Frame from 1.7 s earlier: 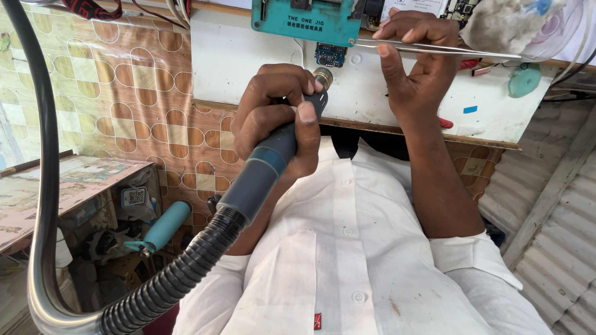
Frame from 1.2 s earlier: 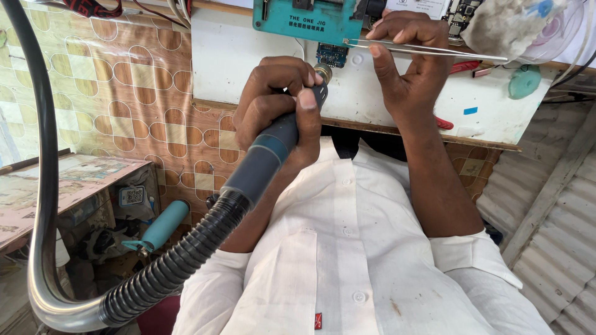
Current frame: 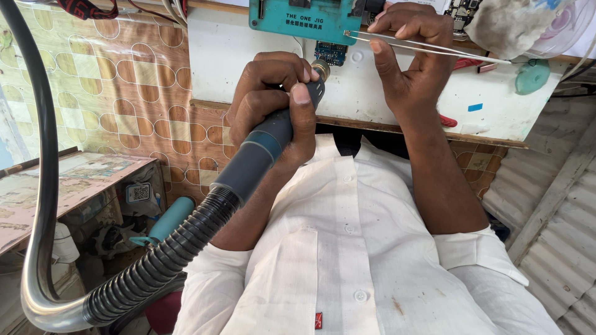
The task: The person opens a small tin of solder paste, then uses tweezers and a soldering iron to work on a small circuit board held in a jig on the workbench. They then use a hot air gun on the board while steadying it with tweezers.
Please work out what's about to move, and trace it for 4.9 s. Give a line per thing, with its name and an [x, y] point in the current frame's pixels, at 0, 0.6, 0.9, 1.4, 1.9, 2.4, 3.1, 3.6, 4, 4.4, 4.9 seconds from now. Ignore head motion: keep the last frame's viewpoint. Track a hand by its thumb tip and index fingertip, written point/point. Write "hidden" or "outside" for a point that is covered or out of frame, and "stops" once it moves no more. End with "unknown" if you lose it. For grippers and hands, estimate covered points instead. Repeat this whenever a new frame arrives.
hot air gun with ribbed hose: [267, 139] [265, 142] [264, 142] [262, 139] [263, 136] [265, 132] [263, 134] [284, 151] [297, 168] stops
long metal tweezers: [426, 47] [424, 50] [422, 50] [422, 41] [428, 39] [431, 37] stops
left hand: [306, 85]/[289, 101] [303, 90]/[287, 105] [303, 89]/[286, 104] [302, 80]/[285, 97] [304, 77]/[285, 94] [305, 73]/[287, 90] [300, 76]/[285, 93] [316, 92]/[302, 109] [326, 114]/[310, 129] stops
right hand: [370, 44]/[401, 33] [369, 48]/[401, 35] [370, 45]/[399, 34] [366, 37]/[397, 27] [371, 33]/[403, 23] [375, 33]/[406, 21] [375, 30]/[403, 23] [376, 30]/[406, 22] stops

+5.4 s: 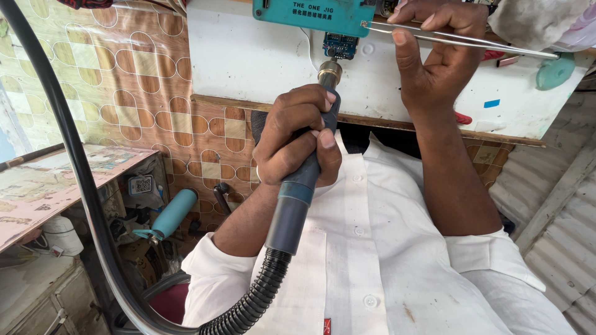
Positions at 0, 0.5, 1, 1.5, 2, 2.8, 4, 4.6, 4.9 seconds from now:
hot air gun with ribbed hose: [298, 185] [294, 175] [273, 127] [281, 141] [291, 159] [308, 182] [303, 179] stops
left hand: [332, 128]/[315, 139] [328, 117]/[314, 132] [319, 71]/[302, 94] [326, 80]/[310, 103] [330, 98]/[316, 116] [341, 124]/[325, 140] [333, 121]/[318, 137] stops

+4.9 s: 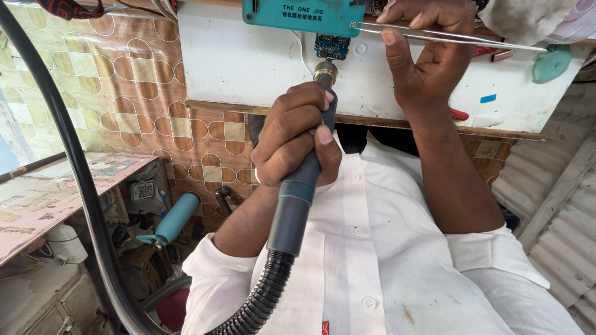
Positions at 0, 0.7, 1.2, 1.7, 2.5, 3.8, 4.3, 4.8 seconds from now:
long metal tweezers: [446, 37] [447, 39] [442, 75] stops
tiny metal connector: [353, 25] [355, 27] [354, 52] [358, 54] stops
right hand: [385, 31]/[415, 23] [385, 34]/[416, 25] [380, 65]/[414, 56] [387, 65]/[418, 60] stops

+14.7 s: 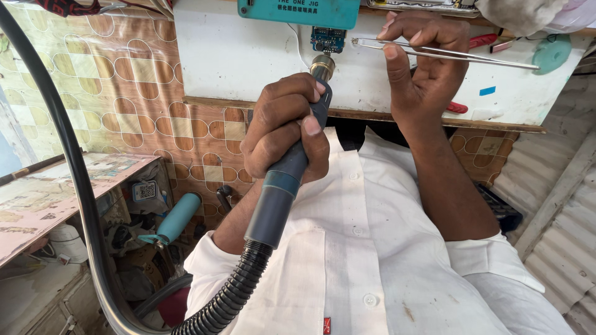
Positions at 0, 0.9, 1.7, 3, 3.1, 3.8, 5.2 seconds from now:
long metal tweezers: [443, 54] [445, 53] [443, 49] [426, 59] [424, 60] stops
tiny metal connector: [355, 41] [357, 41] [356, 38] [341, 46] [339, 45] stops
right hand: [388, 46]/[419, 38] [389, 45]/[419, 37] [387, 42]/[417, 34] [368, 54]/[397, 44] [366, 55]/[396, 45] [366, 52]/[396, 43] [362, 53]/[391, 44]

